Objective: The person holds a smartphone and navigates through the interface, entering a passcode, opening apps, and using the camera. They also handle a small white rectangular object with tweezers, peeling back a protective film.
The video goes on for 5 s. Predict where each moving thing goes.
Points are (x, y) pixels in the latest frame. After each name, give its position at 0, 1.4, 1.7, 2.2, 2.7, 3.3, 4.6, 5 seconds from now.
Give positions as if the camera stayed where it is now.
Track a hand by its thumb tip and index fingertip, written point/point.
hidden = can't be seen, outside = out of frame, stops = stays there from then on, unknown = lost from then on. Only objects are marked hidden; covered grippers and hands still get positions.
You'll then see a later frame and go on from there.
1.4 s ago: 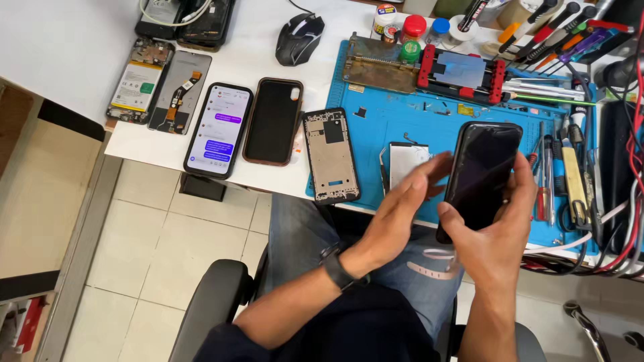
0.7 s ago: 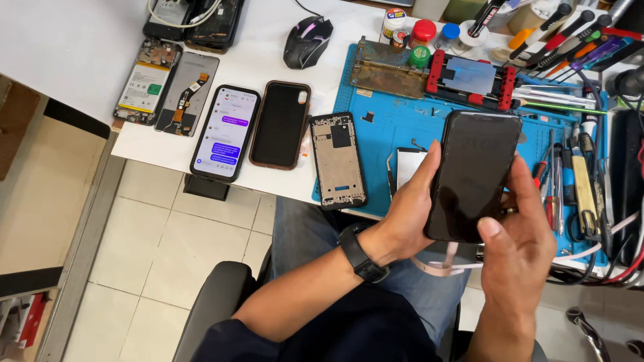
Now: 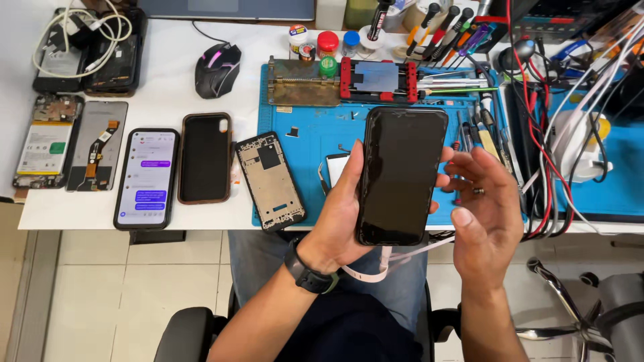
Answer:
black smartphone with notched screen: (401, 177) (427, 183) (428, 185) (422, 174) (418, 177) (414, 180) (409, 187) (416, 189)
left hand: (361, 147)/(436, 141) (378, 174)/(422, 170) (380, 174)/(427, 171) (375, 155)/(442, 147) (373, 158)/(442, 150) (371, 158)/(438, 149) (368, 167)/(433, 161) (376, 173)/(435, 164)
right hand: (462, 216)/(480, 160) (415, 267)/(466, 168) (420, 252)/(467, 170) (468, 237)/(483, 199) (416, 255)/(418, 219) (422, 292)/(397, 255) (453, 239)/(454, 211) (445, 237)/(459, 200)

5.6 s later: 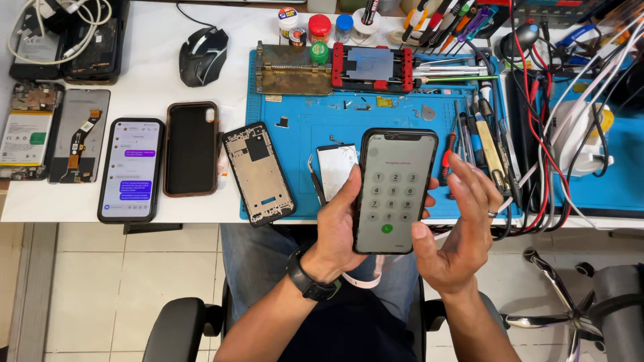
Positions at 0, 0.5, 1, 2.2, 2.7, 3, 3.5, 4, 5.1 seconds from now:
black smartphone with notched screen: (394, 191) (339, 173) (338, 182) (409, 171) (410, 180) stops
white rectangular phone battery: (337, 169) (337, 169) (337, 169) (337, 169) (337, 169) (337, 169) (343, 166) (345, 184) (304, 183)
curved metal tweezers: (316, 181) (316, 181) (316, 181) (316, 181) (348, 178) (371, 176) (427, 168) (389, 181) (288, 188)
left hand: (354, 173)/(419, 167) (298, 156)/(367, 141) (300, 156)/(367, 148) (370, 198)/(362, 163) (315, 174)/(316, 159) (373, 186)/(379, 165) (362, 190)/(323, 130) (304, 167)/(354, 135) (230, 185)/(303, 136)
right hand: (420, 232)/(454, 189) (521, 176)/(526, 152) (454, 185)/(447, 161) (400, 211)/(454, 154) (401, 214)/(429, 174) (374, 208)/(370, 184) (424, 180)/(429, 173) (398, 201)/(411, 189) (310, 204)/(303, 191)

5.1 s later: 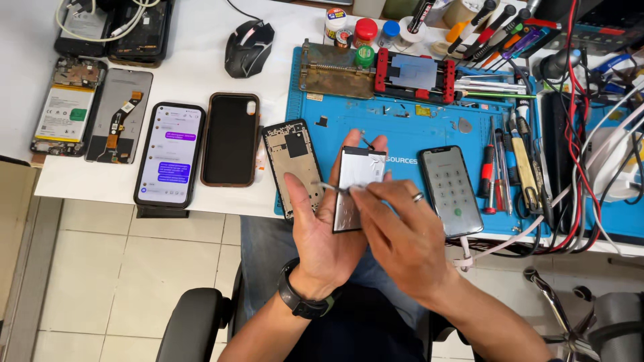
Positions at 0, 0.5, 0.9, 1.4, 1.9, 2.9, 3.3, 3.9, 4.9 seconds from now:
white rectangular phone battery: (358, 186) (357, 193) (349, 183) (357, 186) (350, 174) (367, 180) (363, 196) (356, 184) (336, 188)
curved metal tweezers: (342, 190) (339, 170) (320, 204) (334, 178) (319, 200) (335, 187) (344, 163) (315, 224) (328, 221)
left hand: (286, 182)/(358, 139) (289, 184)/(363, 147) (279, 181)/(347, 140) (284, 181)/(356, 141) (270, 178)/(342, 127) (289, 174)/(368, 135) (293, 182)/(373, 141) (287, 171)/(353, 144) (269, 181)/(316, 115)
right hand: (361, 207)/(358, 194) (366, 189)/(358, 176) (347, 224)/(340, 207) (363, 194)/(354, 182) (348, 217)/(342, 201) (358, 207)/(354, 191) (366, 189)/(359, 183) (343, 243)/(337, 229) (355, 239)/(353, 226)

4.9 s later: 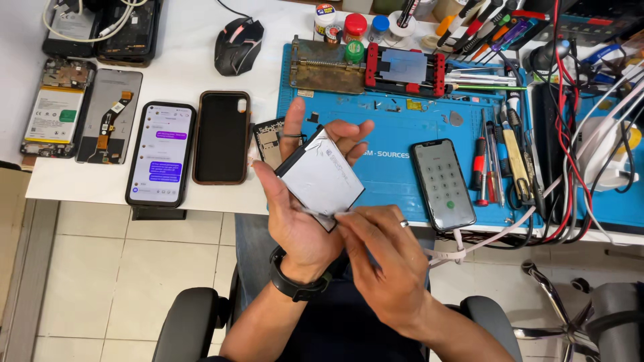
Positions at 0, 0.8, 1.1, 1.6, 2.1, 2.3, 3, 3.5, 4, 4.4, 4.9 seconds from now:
white rectangular phone battery: (320, 179) (340, 193) (339, 188) (354, 210) (347, 207) (350, 209) (325, 195) (366, 175) (373, 183) (349, 190) (337, 195)
curved metal tweezers: (318, 214) (329, 207) (322, 207) (361, 171) (345, 191) (350, 187) (341, 193) (375, 164) (385, 173) (365, 183) (355, 190)
left hand: (255, 175)/(302, 108) (284, 177)/(369, 136) (290, 185)/(355, 145) (302, 175)/(371, 159) (308, 172)/(367, 160) (312, 173)/(371, 165) (271, 176)/(327, 146) (192, 178)/(160, 174) (308, 196)/(298, 157) (311, 183)/(371, 161) (304, 181)/(353, 151)
right hand: (345, 232)/(343, 219) (357, 225)/(353, 213) (341, 227)/(341, 215) (387, 177)/(386, 165) (385, 196)/(376, 189) (382, 202)/(376, 190) (358, 208)/(355, 195) (387, 185)/(389, 174) (394, 195)/(399, 181) (378, 204)/(384, 191) (369, 206)/(372, 195)

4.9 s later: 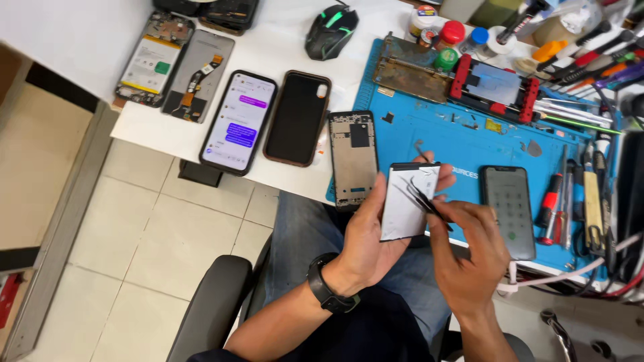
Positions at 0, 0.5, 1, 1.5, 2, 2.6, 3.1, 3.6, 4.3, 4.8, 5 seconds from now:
black smartphone with notched screen: (508, 212) (508, 212) (508, 212) (504, 209) (500, 206) (493, 206) stops
white rectangular phone battery: (408, 201) (411, 205) (381, 184) (377, 182) (383, 182) (380, 178) (378, 179) (375, 180) (409, 137) (473, 97) (454, 114)
curved metal tweezers: (423, 200) (418, 207) (386, 183) (383, 182) (388, 181) (386, 179) (383, 180) (381, 181) (419, 140) (484, 94) (466, 112)
left hand: (381, 180)/(432, 161) (426, 203)/(428, 180) (390, 175)/(384, 152) (385, 175)/(378, 151) (394, 173)/(386, 150) (390, 171)/(383, 147) (386, 171)/(381, 149) (384, 172)/(381, 151) (429, 130)/(424, 106) (514, 88)/(508, 59) (490, 103)/(488, 80)
right hand: (435, 219)/(441, 209) (514, 243)/(508, 228) (516, 273)/(525, 257) (499, 273)/(533, 255) (505, 270)/(492, 261) (524, 242)/(514, 223) (510, 244)/(501, 227) (495, 248)/(496, 232) (519, 330)/(485, 313) unknown

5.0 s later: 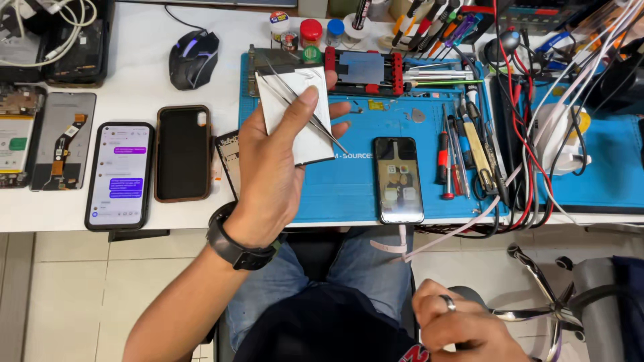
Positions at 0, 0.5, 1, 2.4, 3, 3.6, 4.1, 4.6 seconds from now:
white rectangular phone battery: (295, 116) (319, 88) (296, 152) (321, 179) stops
curved metal tweezers: (305, 111) (331, 86) (302, 150) (326, 178) stops
left hand: (313, 99)/(320, 75) (335, 75)/(354, 56) (306, 140)/(311, 122) (334, 172)/(333, 164) stops
right hand: (422, 315)/(453, 333) (430, 232)/(421, 230) (422, 164)/(407, 159) (436, 209)/(422, 195) (400, 198)/(402, 179) (407, 198)/(407, 185) (402, 190)/(402, 179) (401, 192)/(403, 178)

